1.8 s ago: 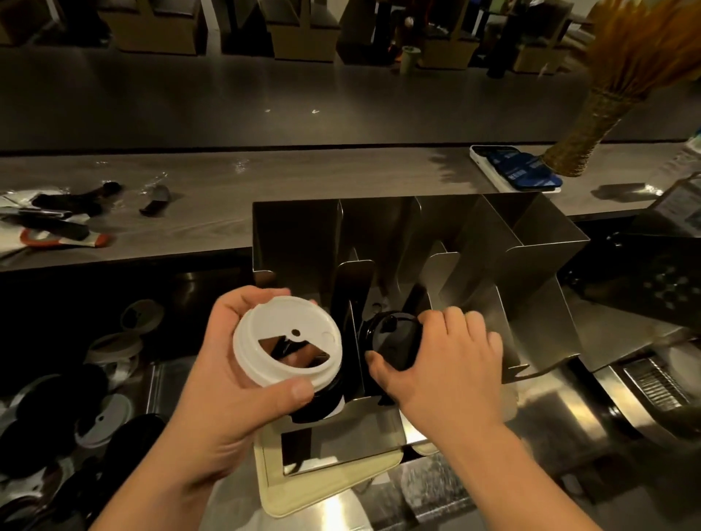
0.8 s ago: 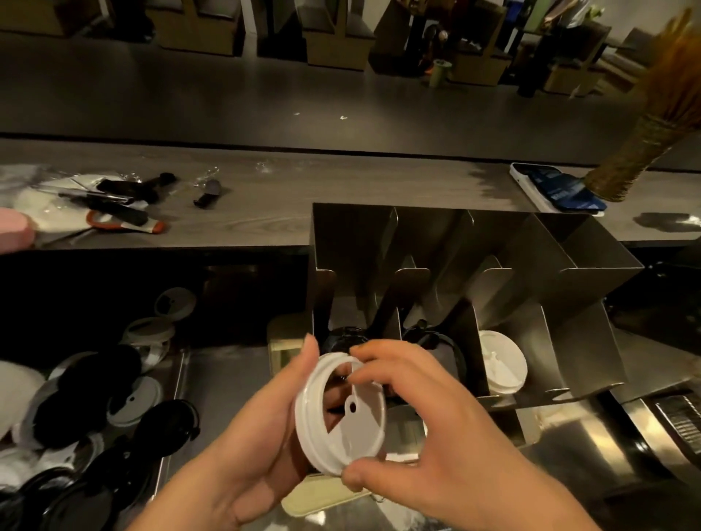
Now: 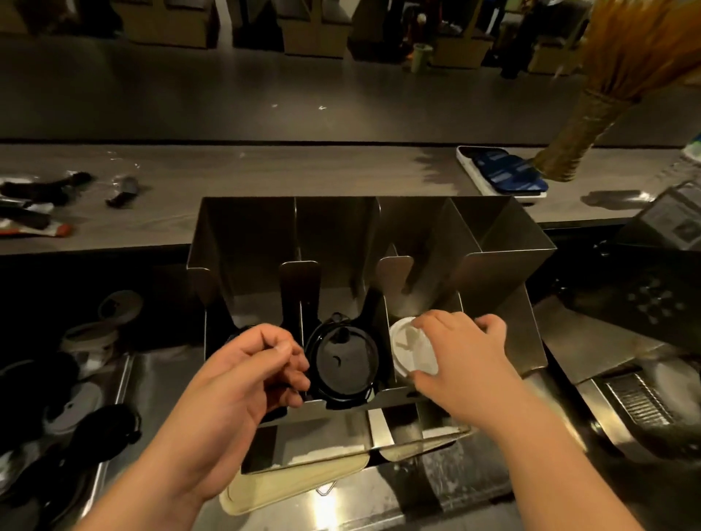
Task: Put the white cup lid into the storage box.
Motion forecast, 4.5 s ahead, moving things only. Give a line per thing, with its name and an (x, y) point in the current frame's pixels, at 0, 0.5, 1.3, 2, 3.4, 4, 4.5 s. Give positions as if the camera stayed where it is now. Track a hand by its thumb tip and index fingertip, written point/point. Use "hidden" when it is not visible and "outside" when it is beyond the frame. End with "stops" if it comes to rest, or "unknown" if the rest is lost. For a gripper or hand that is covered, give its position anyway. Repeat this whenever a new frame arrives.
white cup lid: (414, 348) (430, 345) stops
stack of white cup lids: (90, 338) (90, 338) (90, 338) (90, 338) (63, 405) (53, 384) (38, 346)
left hand: (298, 349)/(302, 359) (191, 363)/(179, 381) (146, 299)/(128, 281) (109, 328)/(111, 323) (87, 419)/(93, 383) (94, 377)/(78, 370) (54, 321)/(84, 328)
right hand: (407, 361)/(404, 317) (406, 337)/(407, 308) (38, 457)/(36, 451) (46, 468)/(43, 464) (41, 524)/(48, 501) (12, 504)/(48, 475) (25, 470)/(46, 433)

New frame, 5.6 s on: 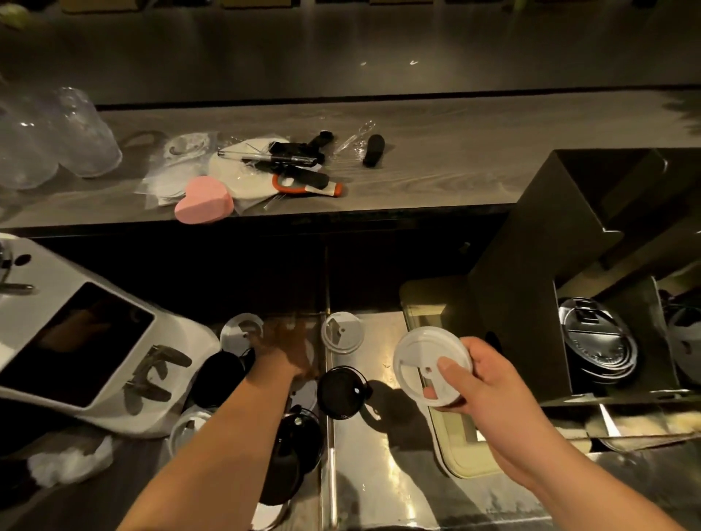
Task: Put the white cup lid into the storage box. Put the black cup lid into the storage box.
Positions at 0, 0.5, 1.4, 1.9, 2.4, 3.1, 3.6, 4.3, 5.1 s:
stack of white cup lids: (432, 366) (440, 371) (651, 393) outside outside outside outside outside hidden
white cup lid: (342, 332) (352, 324) outside hidden hidden hidden outside outside hidden
left hand: (317, 372)/(298, 322) (361, 329)/(343, 318) (570, 414)/(514, 300) unknown
right hand: (439, 362)/(433, 350) (444, 369)/(437, 356) (649, 353)/(594, 343) outside outside outside outside outside (368, 393)/(364, 379)

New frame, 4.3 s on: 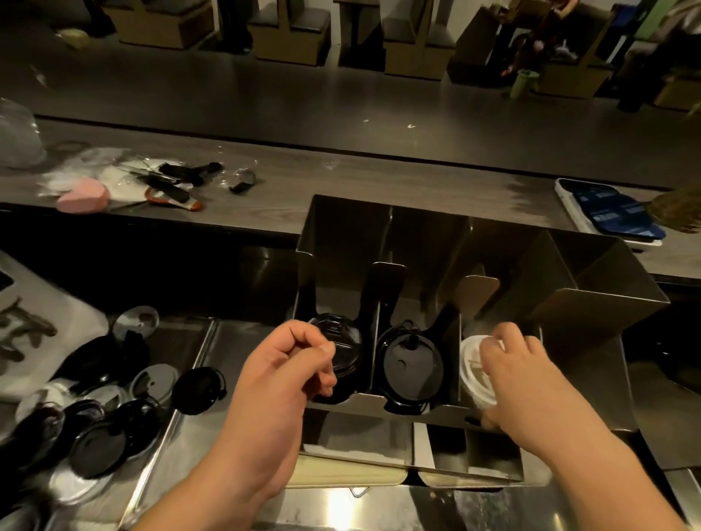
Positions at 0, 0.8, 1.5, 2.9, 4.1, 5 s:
black cup lid: (197, 390) (197, 390) (185, 387) (294, 361) (403, 356) (368, 356)
stack of black cup lids: (126, 429) (126, 429) (141, 418) (245, 391) (273, 342) (292, 355)
left hand: (339, 353)/(332, 357) (120, 373)/(121, 359) (144, 456)/(132, 406) (238, 394)/(301, 344) (269, 365)/(312, 316) (293, 374)/(323, 303)
right hand: (471, 415)/(467, 344) (165, 374)/(168, 363) (172, 410)/(193, 373) (285, 411)/(300, 308) (375, 357)/(427, 348) (304, 393)/(326, 311)

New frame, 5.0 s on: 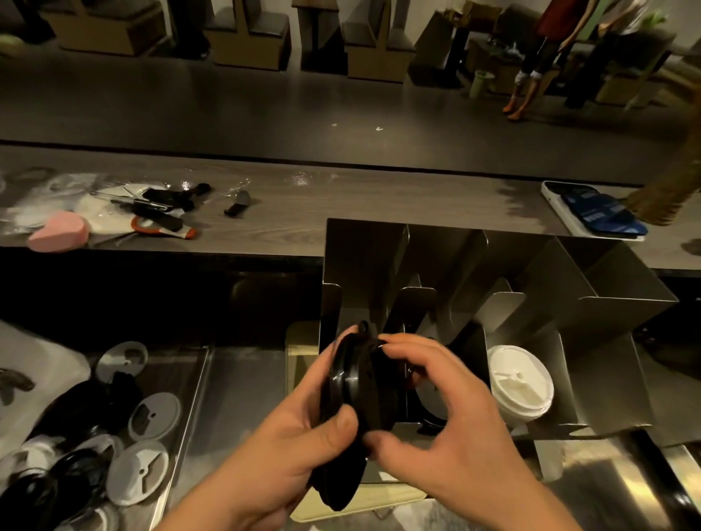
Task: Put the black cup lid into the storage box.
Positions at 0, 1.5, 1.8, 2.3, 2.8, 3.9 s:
stack of black cup lids: (354, 403) (447, 384) (447, 379) (439, 383) hidden hidden
left hand: (371, 431)/(367, 338) (476, 439)/(455, 346) (489, 425)/(436, 349) (465, 430)/(428, 362) (400, 404)/(391, 369) outside
right hand: (367, 441)/(377, 349) (491, 399)/(498, 373) (502, 409)/(485, 383) (467, 406)/(466, 374) (415, 383)/(410, 378) (18, 505)/(69, 473)

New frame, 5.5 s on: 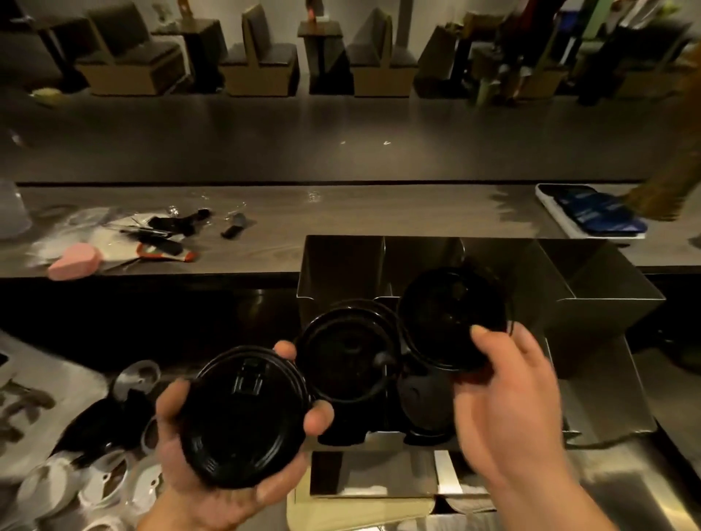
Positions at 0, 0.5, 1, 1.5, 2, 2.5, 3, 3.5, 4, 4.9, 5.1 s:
black cup lid: (452, 317) (413, 381) (414, 383) (415, 386) (420, 384) hidden hidden hidden hidden hidden hidden
black cup lid: hidden (342, 337) (331, 335) (332, 348) (345, 366) (424, 388) (416, 389) (445, 393) stops
black cup lid: hidden (266, 368) (240, 356) (234, 378) (268, 405) (299, 430) (313, 415) (312, 424) (344, 390) (307, 397) (273, 417)
black cup lid: hidden hidden hidden hidden hidden hidden hidden hidden (252, 417) (237, 428) (245, 423)
right hand: (469, 326)/(472, 326) (389, 399)/(403, 375) (396, 410)/(414, 381) (416, 380)/(432, 376) (327, 442)/(363, 353) (400, 418)/(423, 347) (406, 418)/(404, 352) (322, 489)/(341, 379) (356, 405)/(388, 346) (323, 412)/(353, 366) (320, 401)/(336, 363)

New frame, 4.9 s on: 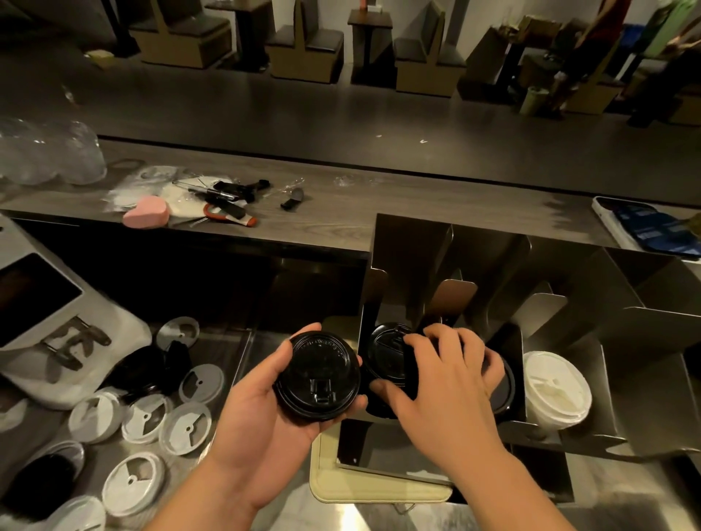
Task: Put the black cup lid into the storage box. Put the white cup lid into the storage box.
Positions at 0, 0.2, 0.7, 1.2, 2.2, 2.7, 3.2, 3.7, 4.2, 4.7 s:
black cup lid: (318, 376) (327, 372) (412, 346) (389, 355) hidden hidden (388, 355) stops
white cup lid: (185, 428) (185, 428) (185, 428) (185, 428) (175, 431) (169, 432) (205, 384) (440, 361) (551, 382) (695, 406)
white cup lid: (74, 517) (74, 517) (74, 517) (74, 517) (70, 523) (75, 498) (142, 458) (292, 336) (694, 397) outside
white cup lid: (133, 484) (133, 484) (133, 484) (133, 484) (133, 484) (133, 484) (158, 464) (236, 349) (521, 386) (599, 427)
left hand: (294, 343)/(332, 329) (304, 341)/(342, 330) (346, 356)/(362, 352) (316, 370)/(320, 376) outside/(67, 501) (123, 511)/(97, 455) (168, 476)/(136, 435) (263, 396)/(234, 335) (588, 442)/(531, 332) (689, 454)/(601, 369)
right hand: (376, 381)/(405, 344) (387, 366)/(401, 335) (394, 374)/(413, 329) (368, 379)/(383, 337) (159, 454)/(169, 418) (161, 459)/(155, 407) (184, 417)/(216, 362) (419, 418)/(473, 360) (537, 413)/(561, 387) (667, 487)/(672, 367)

